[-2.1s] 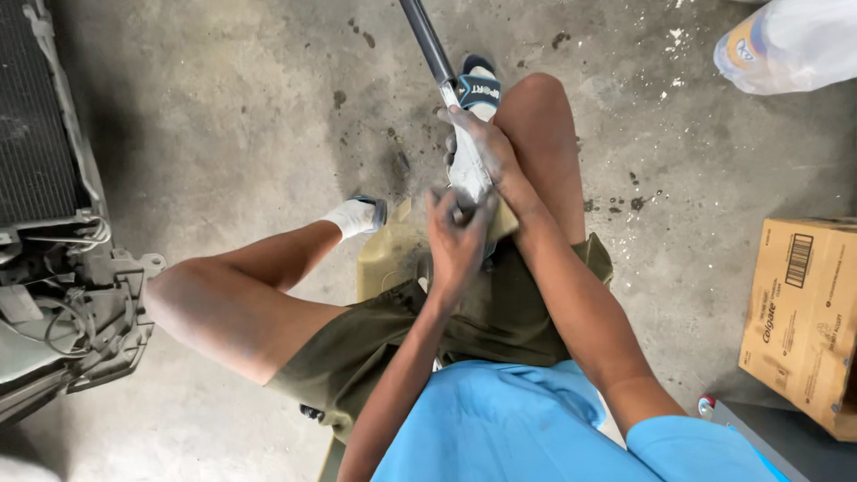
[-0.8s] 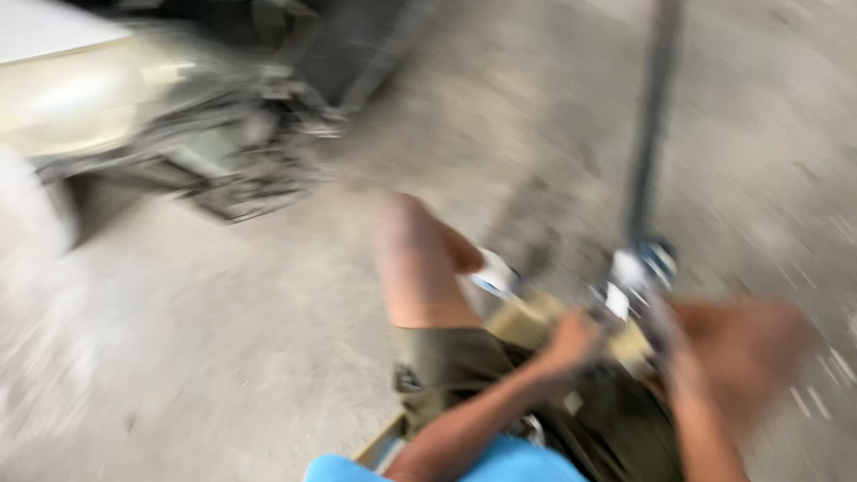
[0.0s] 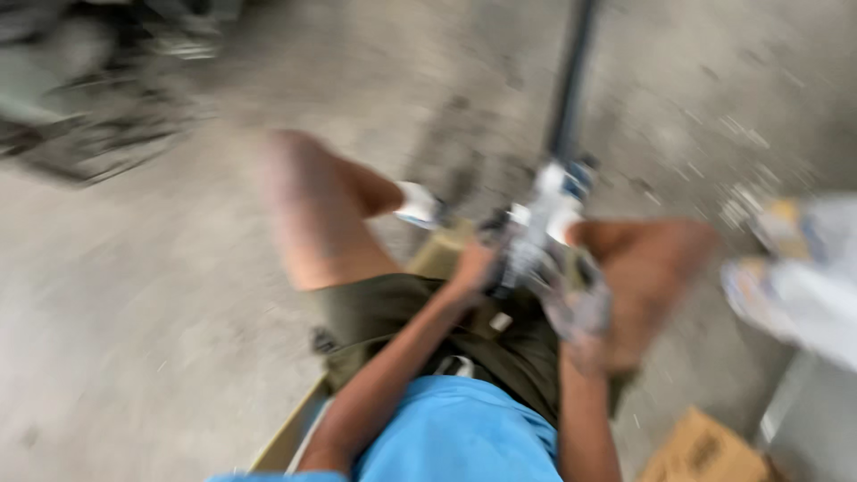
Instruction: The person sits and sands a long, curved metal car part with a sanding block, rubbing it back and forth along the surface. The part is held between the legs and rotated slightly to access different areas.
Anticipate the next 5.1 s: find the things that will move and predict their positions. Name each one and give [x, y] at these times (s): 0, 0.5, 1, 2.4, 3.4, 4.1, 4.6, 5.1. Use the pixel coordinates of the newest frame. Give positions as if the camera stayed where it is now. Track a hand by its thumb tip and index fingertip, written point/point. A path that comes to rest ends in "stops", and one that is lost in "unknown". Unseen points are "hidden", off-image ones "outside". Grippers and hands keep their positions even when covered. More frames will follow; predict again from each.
long black car rail with curved sanded gray end: [552, 187] [595, 160] [574, 163] [619, 189] [632, 192] [638, 188] [637, 191] [636, 197]
folded yellow and gray sandpaper pad: [577, 272] [639, 310] [599, 314] [688, 335] [640, 306] [647, 295] [642, 317] [644, 322]
left hand: [511, 229]/[509, 236] [528, 229]/[563, 246] [516, 217]/[559, 254] [604, 256]/[598, 254] [615, 257]/[608, 262] [619, 258]/[608, 262] [615, 261]/[596, 252] [613, 260]/[600, 258]
right hand: [596, 249]/[575, 237] [626, 285]/[609, 289] [602, 303]/[593, 290] [704, 335]/[687, 318] [609, 308]/[641, 292] [612, 303]/[626, 304] stops

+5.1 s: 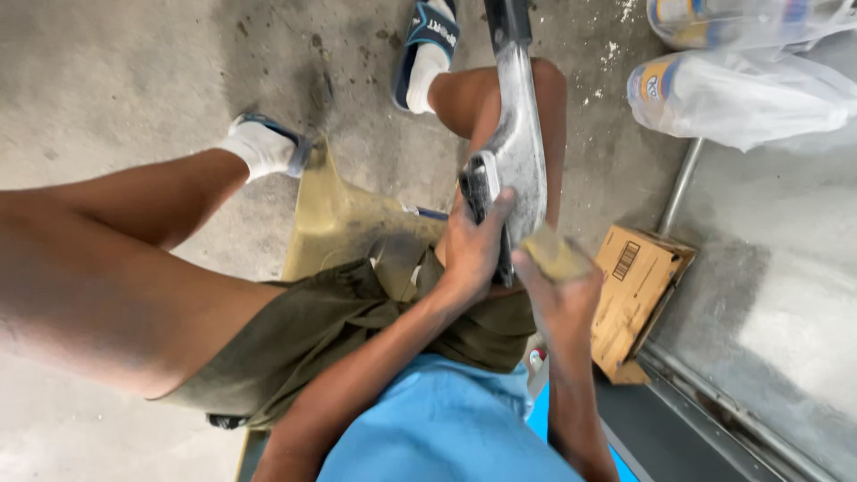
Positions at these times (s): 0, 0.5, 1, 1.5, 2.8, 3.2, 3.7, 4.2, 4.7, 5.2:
long black car rail with curved sanded gray end: [517, 91] [518, 81] [522, 86] [532, 77] [522, 71] [520, 73] [514, 75] [508, 76] [503, 82] [509, 75]
folded yellow and gray sandpaper pad: [556, 254] [554, 230] [618, 246] [565, 233] [562, 258] [561, 223] [555, 250] [542, 276] [560, 238] [548, 249]
left hand: [509, 189]/[496, 176] [510, 186]/[498, 178] [531, 191]/[519, 178] [528, 187]/[519, 183] [508, 175]/[486, 147] [502, 177]/[490, 161] [501, 177]/[492, 166] [489, 181]/[484, 171] [481, 179]/[494, 179] [494, 189]/[498, 175]
right hand: [520, 249]/[528, 241] [520, 240]/[534, 235] [566, 248]/[574, 234] [540, 245]/[558, 252] [531, 242]/[552, 249] [534, 232]/[550, 244] [526, 239]/[555, 261] [525, 241]/[544, 265] [528, 242]/[530, 246] [524, 241]/[532, 242]

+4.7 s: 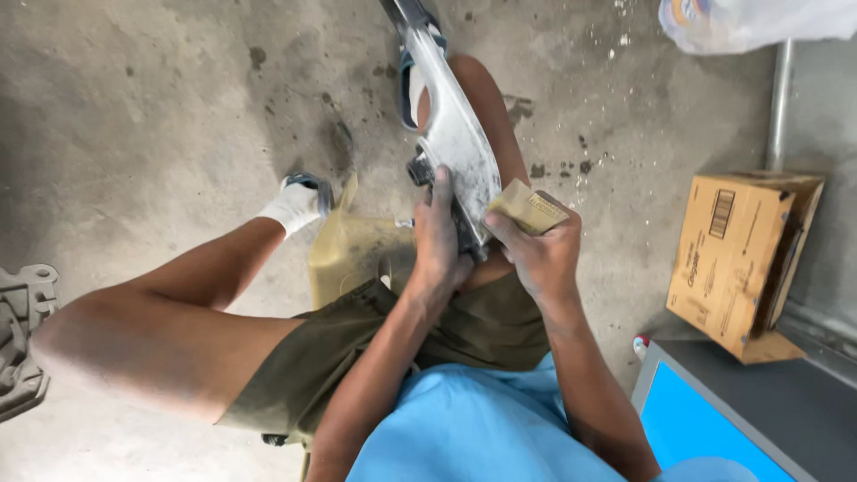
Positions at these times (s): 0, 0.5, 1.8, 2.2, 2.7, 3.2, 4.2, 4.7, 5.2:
folded yellow and gray sandpaper pad: [529, 209] [518, 223] [538, 201] [531, 221] [527, 205] [521, 232] [525, 218] [525, 204] [533, 183]
right hand: [493, 222]/[501, 225] [486, 222]/[500, 220] [497, 220]/[508, 214] [493, 216]/[502, 210] [490, 220]/[493, 222] [485, 240]/[493, 240] [493, 219]/[496, 208] [497, 216]/[495, 210] [499, 209]/[500, 203]

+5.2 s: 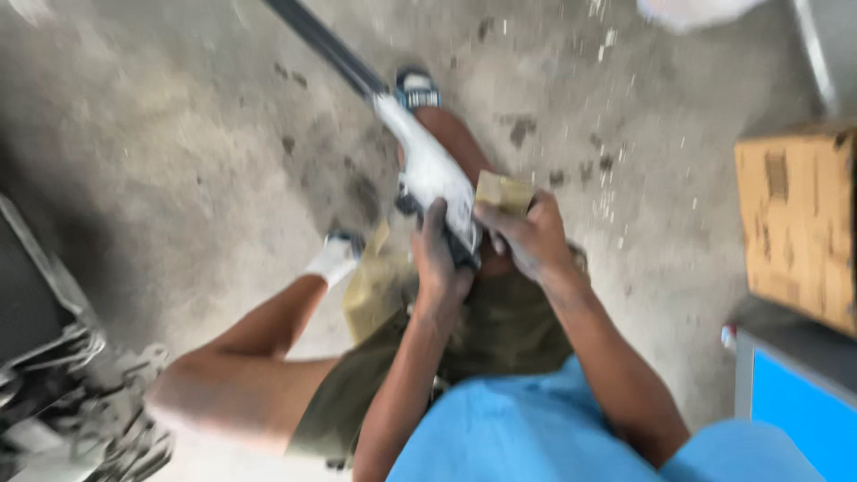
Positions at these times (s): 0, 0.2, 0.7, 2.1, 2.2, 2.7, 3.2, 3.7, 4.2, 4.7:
long black car rail with curved sanded gray end: [402, 123] [396, 122] [400, 119] [400, 125] [396, 122] [396, 126] [402, 127] [406, 121] [416, 129] [433, 120]
folded yellow and gray sandpaper pad: [505, 193] [496, 210] [499, 230] [504, 241] [498, 220] [495, 239] [515, 210] [542, 236] [535, 253] [527, 244]
left hand: [440, 201]/[449, 190] [435, 208]/[445, 191] [443, 205]/[456, 189] [442, 208]/[461, 199] [439, 208]/[451, 191] [439, 210]/[450, 204] [434, 192]/[446, 184] [455, 209]/[490, 195] [449, 216]/[493, 204] [463, 212]/[503, 202]
right hand: [479, 223]/[481, 217] [475, 231]/[478, 225] [476, 235]/[478, 234] [478, 238]/[487, 230] [476, 230]/[485, 221] [466, 226]/[477, 225] [487, 228]/[494, 224] [517, 252]/[523, 235] [496, 258]/[522, 237] [486, 244]/[511, 221]

